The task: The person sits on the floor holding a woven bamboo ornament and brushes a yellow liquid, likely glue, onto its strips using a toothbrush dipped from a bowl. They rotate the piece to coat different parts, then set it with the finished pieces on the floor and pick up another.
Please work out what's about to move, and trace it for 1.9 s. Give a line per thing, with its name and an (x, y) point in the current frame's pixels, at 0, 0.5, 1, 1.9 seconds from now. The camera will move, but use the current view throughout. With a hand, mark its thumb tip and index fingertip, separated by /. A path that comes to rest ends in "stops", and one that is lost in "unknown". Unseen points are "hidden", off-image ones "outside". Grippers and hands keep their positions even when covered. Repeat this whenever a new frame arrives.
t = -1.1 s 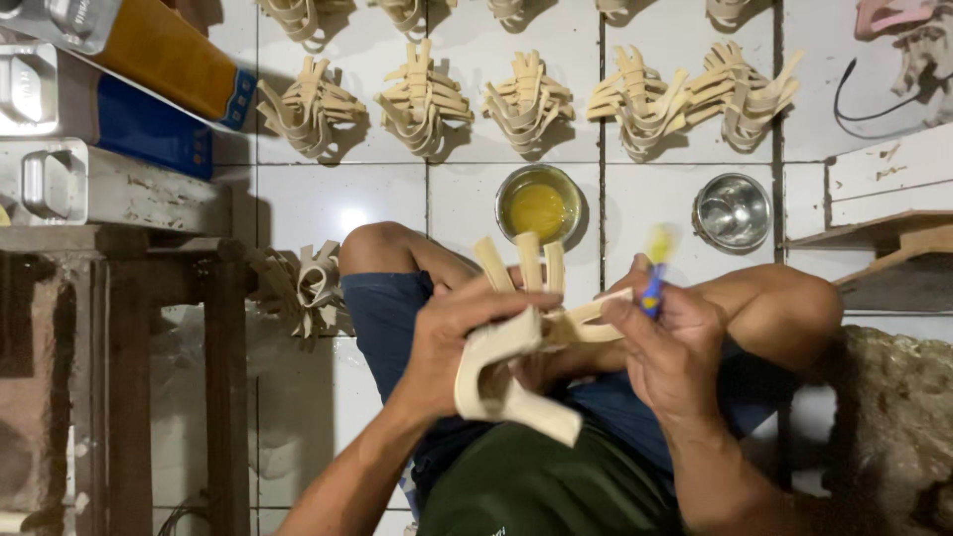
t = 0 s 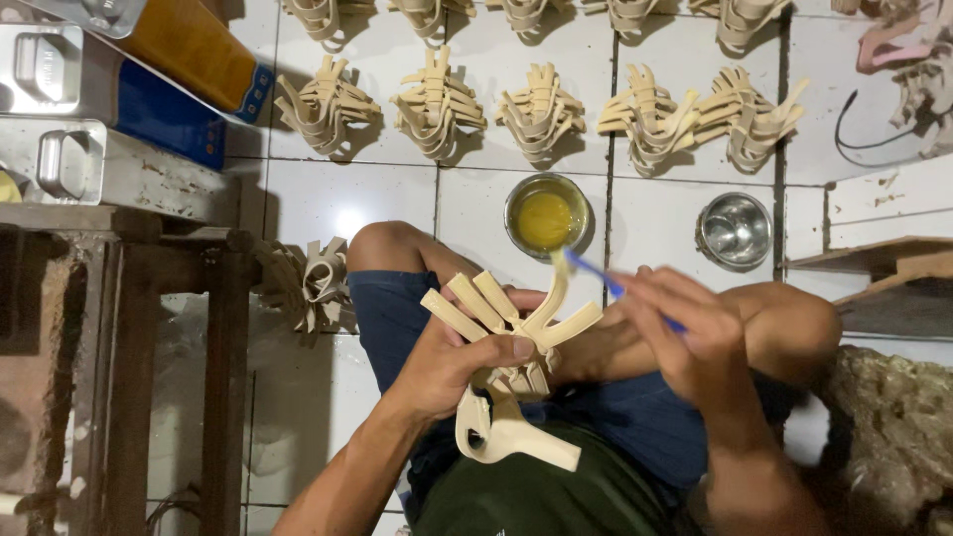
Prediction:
left hand: (526, 347)/(542, 302) (520, 337)/(535, 292) (505, 330)/(534, 288) (480, 285)/(498, 270)

